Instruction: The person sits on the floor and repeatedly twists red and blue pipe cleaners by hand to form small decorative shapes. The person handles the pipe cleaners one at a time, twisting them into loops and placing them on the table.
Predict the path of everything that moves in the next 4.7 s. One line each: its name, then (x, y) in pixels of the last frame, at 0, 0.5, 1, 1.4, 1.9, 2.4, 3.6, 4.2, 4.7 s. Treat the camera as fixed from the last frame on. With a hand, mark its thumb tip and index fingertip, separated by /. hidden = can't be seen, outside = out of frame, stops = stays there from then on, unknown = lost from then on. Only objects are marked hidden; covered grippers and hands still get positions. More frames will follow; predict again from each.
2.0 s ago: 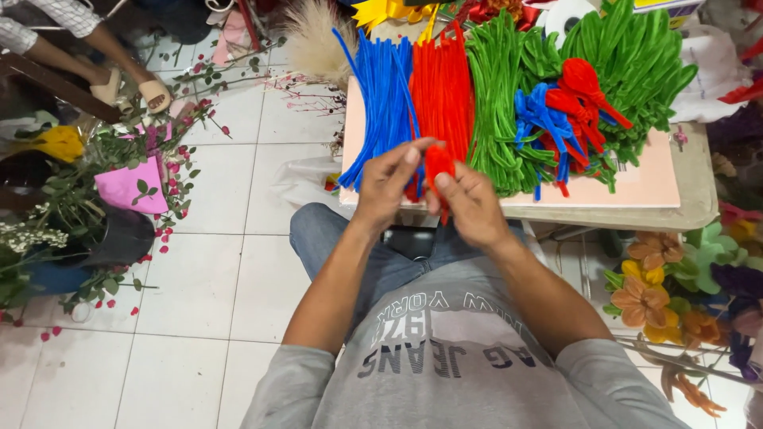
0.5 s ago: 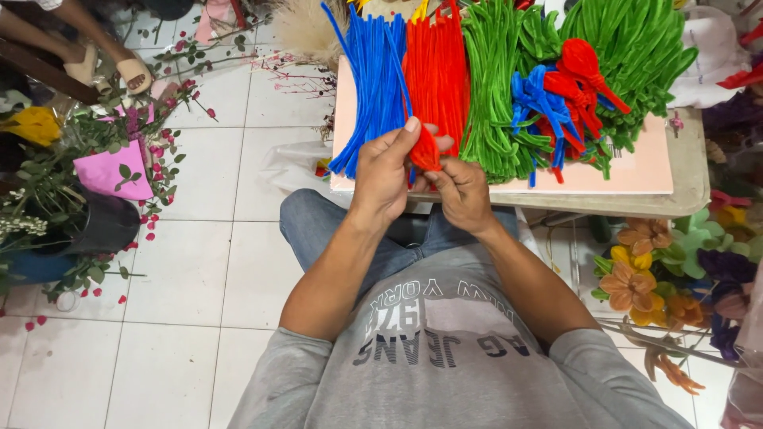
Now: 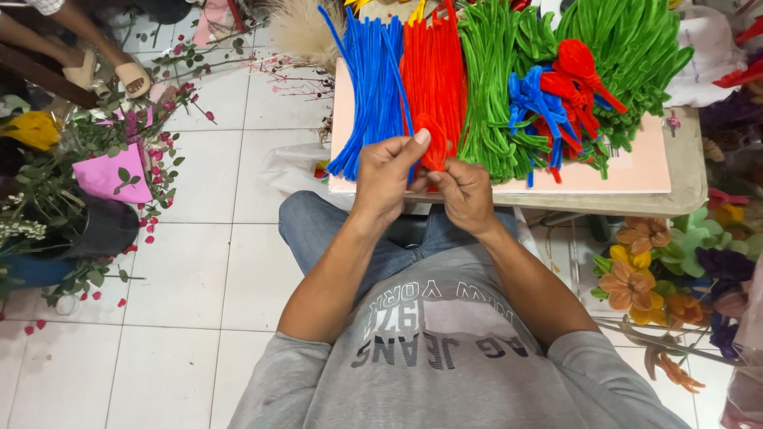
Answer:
red pipe cleaner petal: (430, 143) (438, 146) (422, 128) (445, 141) (451, 149) (456, 161) (576, 57) stops
blue pipe cleaner: (402, 91) (402, 91) (402, 91) (402, 91) (402, 91) (402, 91) (402, 91) (414, 101) (434, 93)
left hand: (426, 136)/(429, 153) (426, 124)/(432, 151) (441, 155)/(439, 161) (464, 170)/(462, 167) (481, 172)/(482, 169) (465, 130)/(476, 148) (406, 135)/(401, 127) (386, 138)/(376, 133) (394, 129)/(384, 123)
right hand: (427, 169)/(423, 183) (431, 167)/(425, 181) (437, 183)/(430, 190) (451, 179)/(442, 185) (463, 186)/(455, 207) (460, 189)/(448, 202) (488, 121)/(496, 108) (414, 124)/(416, 104) (426, 118)/(419, 105)

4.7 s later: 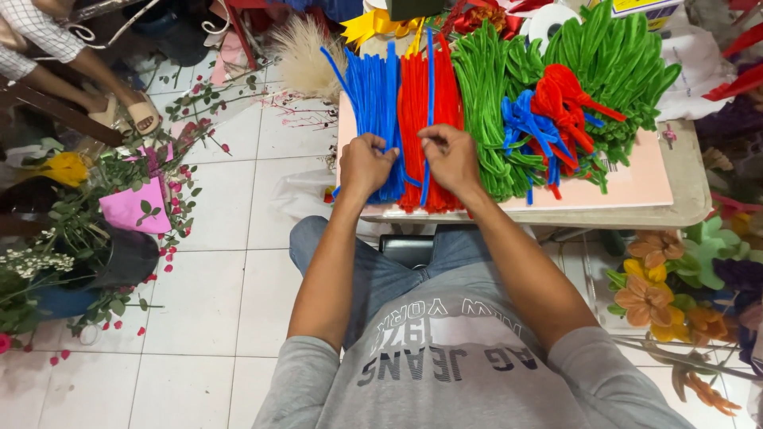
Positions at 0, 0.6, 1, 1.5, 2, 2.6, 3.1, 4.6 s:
blue pipe cleaner: (429, 119) (407, 109) (414, 107) (410, 118) (397, 114) (411, 118) (406, 113) (477, 133)
blue pipe cleaner: (387, 149) (401, 133) (360, 114) (398, 119) (392, 115) (406, 118) (404, 113) (472, 128)
left hand: (395, 153)/(385, 148) (408, 157)/(397, 141) (375, 146)/(371, 142) (409, 151)/(405, 147) (403, 149)/(397, 141) (425, 152)/(432, 157) (435, 161)/(441, 160) (426, 220)/(431, 208)
right hand: (424, 142)/(418, 130) (404, 137)/(403, 143) (396, 144)/(400, 146) (419, 153)/(420, 115) (413, 183)/(429, 137) (419, 199)/(412, 179) (435, 190)/(429, 182) (455, 145)/(444, 149)

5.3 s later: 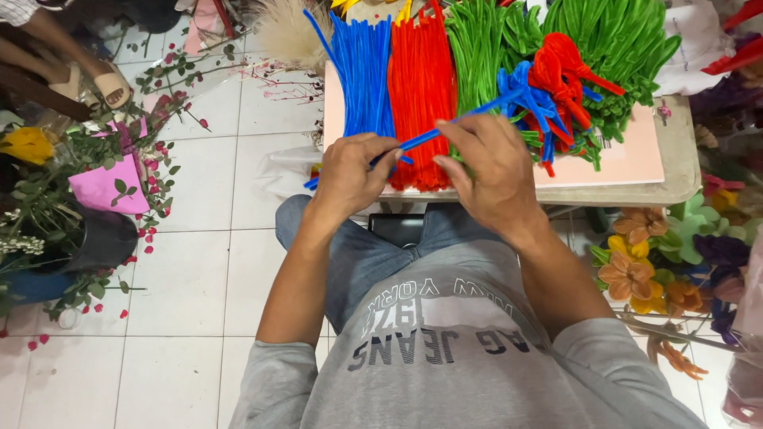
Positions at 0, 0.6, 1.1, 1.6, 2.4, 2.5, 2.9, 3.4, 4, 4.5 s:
blue pipe cleaner: (423, 137) (418, 154) (422, 121) (419, 119) (413, 156) (415, 160) (414, 162) (410, 161) (415, 160) (407, 144)
blue pipe cleaner: (420, 139) (418, 154) (416, 123) (416, 122) (413, 156) (415, 160) (411, 165) (409, 164) (414, 163) (405, 147)
left hand: (397, 155)/(403, 148) (407, 155)/(415, 155) (420, 138)/(427, 140) (419, 139)/(426, 142) (405, 158)/(407, 158) (408, 163)/(408, 165) (404, 163)/(405, 166) (401, 163)/(404, 167) (409, 166)/(412, 168) (411, 146)/(413, 149)
right hand: (436, 154)/(437, 123) (425, 160)/(421, 158) (421, 112)/(411, 113) (415, 109)/(405, 108) (413, 164)/(407, 178) (415, 168)/(411, 184) (419, 165)/(414, 177) (417, 161)/(412, 172) (425, 161)/(418, 167) (415, 150)/(405, 160)

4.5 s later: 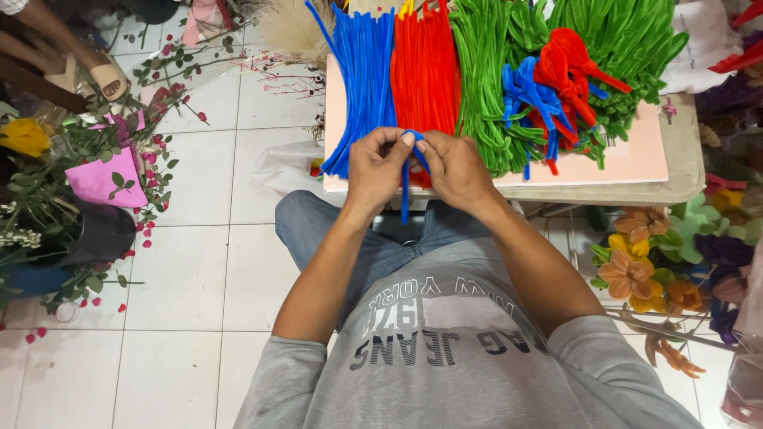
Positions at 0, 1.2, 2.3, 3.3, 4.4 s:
right hand: (420, 143)/(410, 154) (438, 144)/(425, 145) (431, 145)/(427, 136) (427, 141)/(427, 136) (421, 138)/(403, 147)

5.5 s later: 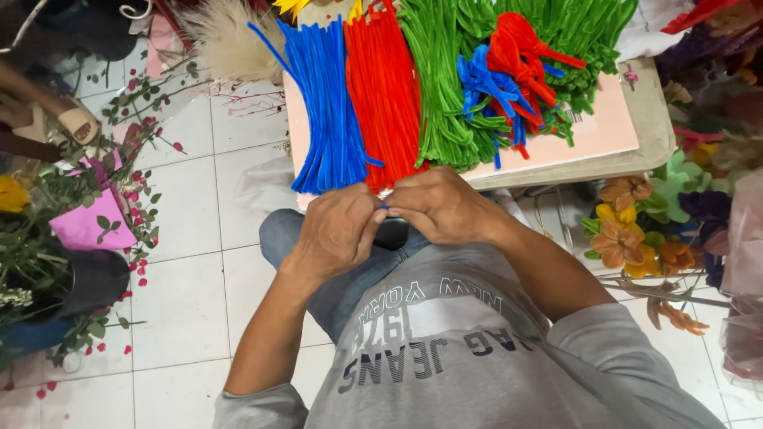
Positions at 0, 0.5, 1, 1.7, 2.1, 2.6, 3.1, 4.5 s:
blue pipe cleaner: (384, 207) (370, 210) (360, 144) (371, 148) (409, 129) (426, 121) (391, 163) (440, 117)
blue pipe cleaner: (384, 207) (365, 209) (355, 141) (358, 150) (368, 133) (392, 133) (376, 163) (391, 152)
left hand: (382, 215)/(375, 211) (330, 201)/(316, 212) (356, 150)/(355, 147) (350, 148)/(350, 146) (359, 147)/(356, 138) (384, 165)/(387, 158) (376, 168)/(372, 176) (368, 163)/(377, 156)
right hand: (389, 208)/(393, 217) (405, 214)/(404, 231) (392, 178)/(382, 169) (385, 181)/(382, 173) (390, 151)/(385, 138) (390, 136)/(389, 138) (404, 168)/(393, 163) (414, 148)/(407, 134)

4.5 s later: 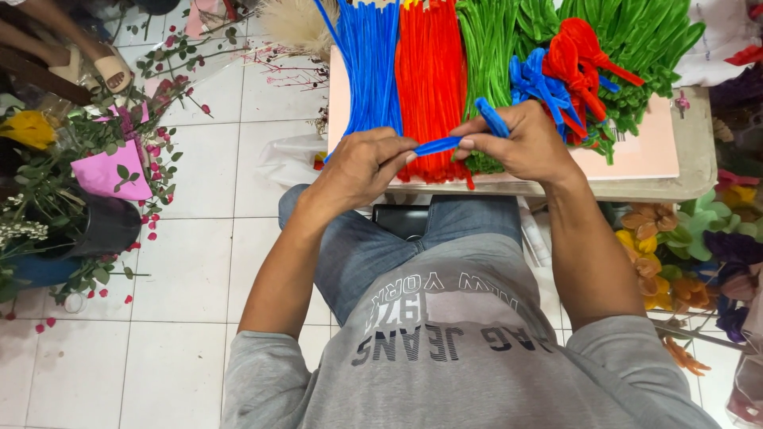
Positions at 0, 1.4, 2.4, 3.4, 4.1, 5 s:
blue pipe cleaner: (492, 119) (444, 139) (440, 130) (442, 140) (438, 142) (438, 132)
blue pipe cleaner: (436, 147) (425, 144) (411, 128) (419, 151) (418, 148) (414, 137)
left hand: (413, 154)/(423, 148) (417, 152)/(409, 159) (414, 142)/(418, 159) (410, 149)/(411, 155) (413, 150)/(414, 153) (412, 131)/(414, 131)
right hand: (460, 146)/(455, 131) (444, 153)/(439, 157) (406, 137)/(403, 128) (426, 155)/(426, 166) (429, 149)/(429, 164) (423, 138)/(420, 156)

